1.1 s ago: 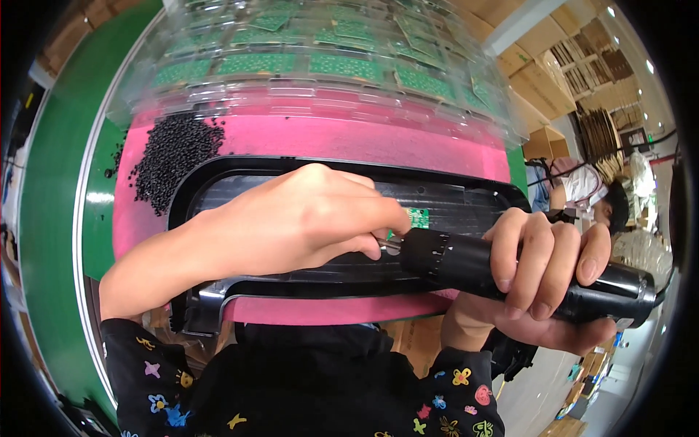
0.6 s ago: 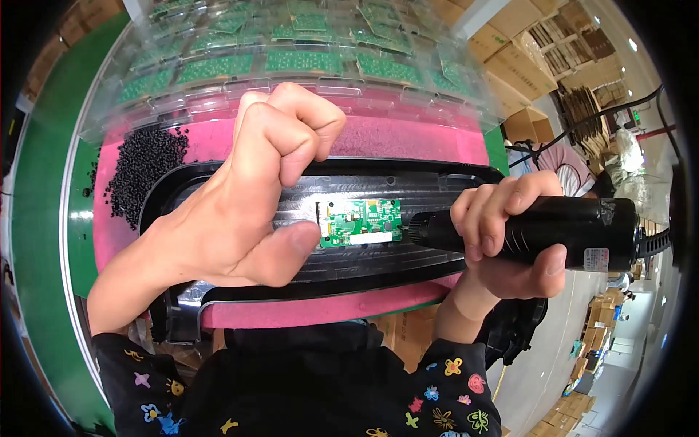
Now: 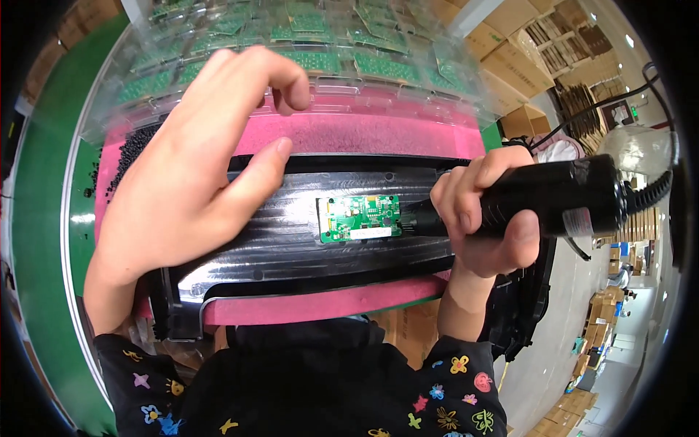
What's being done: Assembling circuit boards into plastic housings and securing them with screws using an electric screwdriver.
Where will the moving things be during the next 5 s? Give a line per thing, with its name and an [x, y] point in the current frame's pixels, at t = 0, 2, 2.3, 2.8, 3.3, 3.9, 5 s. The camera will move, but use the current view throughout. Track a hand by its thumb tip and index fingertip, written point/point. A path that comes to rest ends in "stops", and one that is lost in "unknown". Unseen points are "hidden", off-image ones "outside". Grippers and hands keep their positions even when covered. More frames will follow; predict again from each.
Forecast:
black electric screwdriver: [519, 204] [436, 117] stops
black plastic housing with circuit board: [328, 229] [32, 232] [22, 273] stops
black plastic housing: hidden [569, 222] [515, 194] [339, 252] [323, 246] [332, 250] [332, 250]
green circuit board: hidden hidden hidden hidden hidden outside [381, 218]
left hand: [263, 151]/[287, 101] [28, 270]/[30, 262] [47, 195]/[53, 175] [267, 203]/[257, 184] [253, 198]/[255, 176] [229, 147]/[220, 91] [336, 244]/[358, 184]
right hand: [532, 214]/[481, 172] [561, 269]/[568, 269] [541, 272]/[550, 265] [371, 214]/[375, 180] [292, 0]/outside [295, 25]/outside [411, 248]/[426, 198]

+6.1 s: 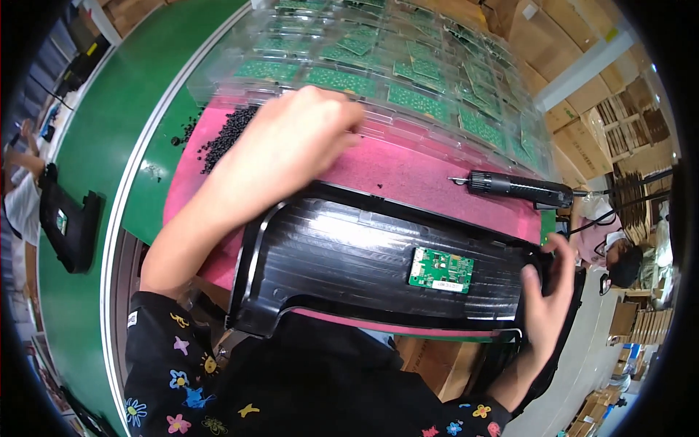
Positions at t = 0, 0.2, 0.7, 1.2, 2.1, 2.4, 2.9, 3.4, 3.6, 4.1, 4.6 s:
black electric screwdriver: [517, 188] [517, 188] [525, 153] [585, 283] [576, 274] [571, 265] [569, 249] [554, 316] [552, 302] [544, 251] [539, 229]
left hand: [360, 151]/[353, 135] [312, 159]/[312, 145] [345, 129]/[335, 130] [434, 277]/[439, 247] [405, 287]/[407, 270] [390, 284]/[402, 270] [388, 271]/[401, 263] [420, 269]/[424, 258] [421, 257]/[425, 247] [432, 225]/[418, 214] [421, 217]/[424, 202]
right hand: [523, 271]/[547, 235] [556, 216]/[573, 188] [538, 140]/[522, 127] [647, 304]/[648, 232] [597, 288]/[579, 241] [582, 268]/[563, 230] [564, 248]/[554, 203] [581, 404]/[615, 303] [584, 366]/[592, 262] [549, 257]/[529, 202] [511, 238]/[497, 186]

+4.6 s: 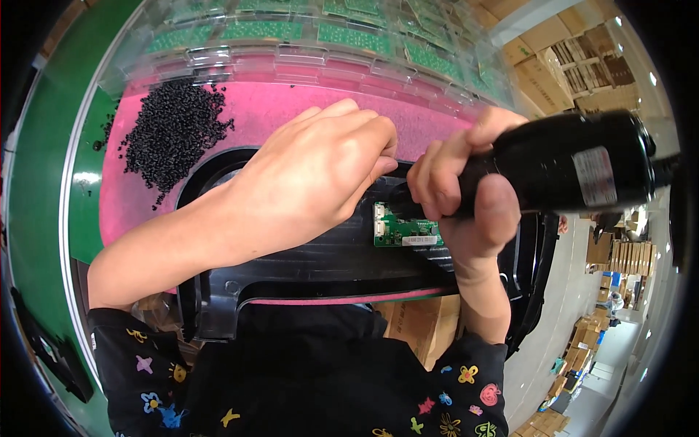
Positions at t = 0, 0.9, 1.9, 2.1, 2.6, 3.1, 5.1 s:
black electric screwdriver: [530, 170] [564, 261] [542, 270] [531, 261] [521, 259] [541, 293] [512, 139]
black plastic housing: [344, 246] [344, 246] [344, 246] [344, 246] [344, 246] [344, 246] [378, 237]
green circuit board: [407, 226] [407, 226] [407, 226] [407, 226] [407, 226] [407, 226] [417, 237]
left hand: [376, 168]/[377, 149] [390, 222]/[396, 206] [393, 183]/[392, 178] [386, 183]/[392, 175] [386, 195]/[387, 182] [377, 231]/[378, 216] [260, 178]/[261, 159]
right hand: [501, 185]/[469, 120] [637, 317]/[644, 209] [579, 333]/[554, 218] [549, 304]/[517, 201] [496, 314]/[481, 206] [574, 379]/[590, 264] [598, 252]/[609, 243]

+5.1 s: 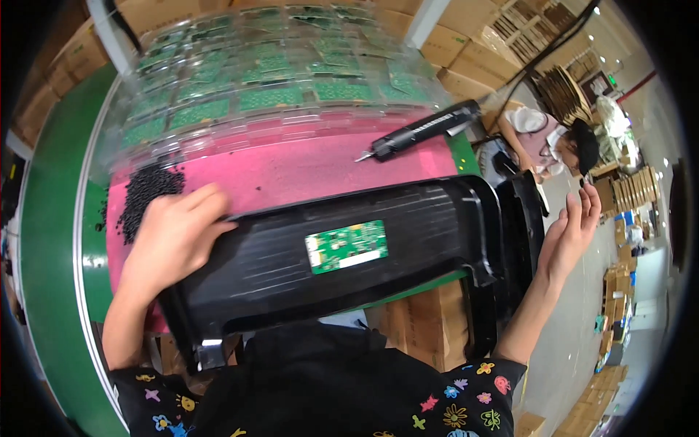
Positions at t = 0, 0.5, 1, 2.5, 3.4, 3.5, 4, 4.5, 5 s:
black plastic housing: [333, 257] [91, 279] [39, 277] [44, 315] stops
green circuit board: [346, 246] hidden hidden [41, 322] stops
black plastic housing: hidden [529, 244] [531, 238] [299, 260] [314, 269] stops
green circuit board: hidden hidden hidden hidden [270, 176] [295, 191] [343, 246] [346, 240] [345, 240]
right hand: [572, 196]/[582, 182] [524, 240]/[534, 234] [537, 248]/[545, 249] [150, 86]/[157, 65] [324, 196]/[306, 131] [359, 211]/[352, 146] [384, 261]/[377, 220] [387, 253]/[378, 212] [391, 252]/[384, 199]

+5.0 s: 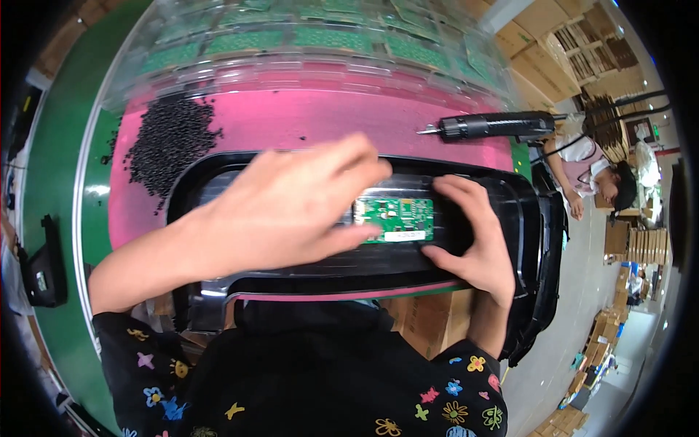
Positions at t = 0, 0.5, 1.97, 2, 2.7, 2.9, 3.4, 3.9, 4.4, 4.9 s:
black electric screwdriver: [494, 126] [496, 124] [529, 268] [526, 269] [557, 218] [551, 213] [539, 192] [538, 219] [521, 289] [481, 272]
left hand: [353, 217]/[371, 168] [208, 136]/[215, 117] [341, 198]/[350, 189] [341, 197]/[350, 188] [328, 222]/[371, 212] [329, 227]/[367, 217] [324, 228]/[369, 217] [330, 227]/[371, 209] [369, 237]/[392, 206] [348, 196]/[350, 185]
right hand: [436, 246]/[445, 189] [532, 127]/[535, 108] [648, 318]/[653, 230] [644, 322]/[651, 234] [581, 214]/[567, 166] [578, 209]/[557, 165] [558, 190]/[535, 147] [597, 226]/[577, 163] [617, 366]/[642, 278] [580, 342]/[582, 200]

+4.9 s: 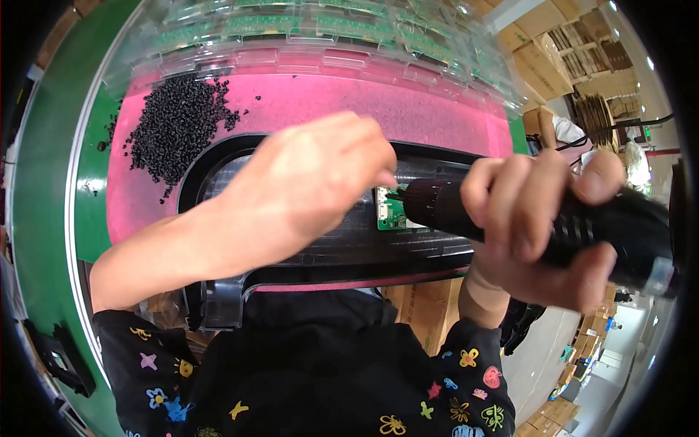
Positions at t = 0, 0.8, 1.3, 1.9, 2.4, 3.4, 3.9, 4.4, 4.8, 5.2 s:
black electric screwdriver: [541, 227] [532, 166] [538, 227] [529, 229] [524, 214] [559, 246] [551, 231] [534, 181] [490, 109] [490, 109]
black plastic housing: [349, 235] [349, 235] [349, 235] [349, 235] [349, 235] [349, 235] [349, 235] [349, 235] [348, 207] [75, 143]
left hand: [371, 178]/[376, 167] [365, 180]/[363, 167] [365, 200]/[367, 185] [374, 201]/[369, 190] [373, 190]/[364, 178] [355, 208]/[378, 188] [345, 207]/[370, 189] [347, 175]/[376, 155] [251, 149]/[245, 133] unknown
right hand: [606, 290]/[598, 176] [506, 154]/[483, 105] [618, 294]/[613, 198] [551, 262]/[526, 182] [499, 252]/[476, 170] [599, 293]/[593, 215] [578, 231]/[556, 188] [579, 159]/[558, 148] [587, 185]/[583, 163] [577, 252]/[587, 254]

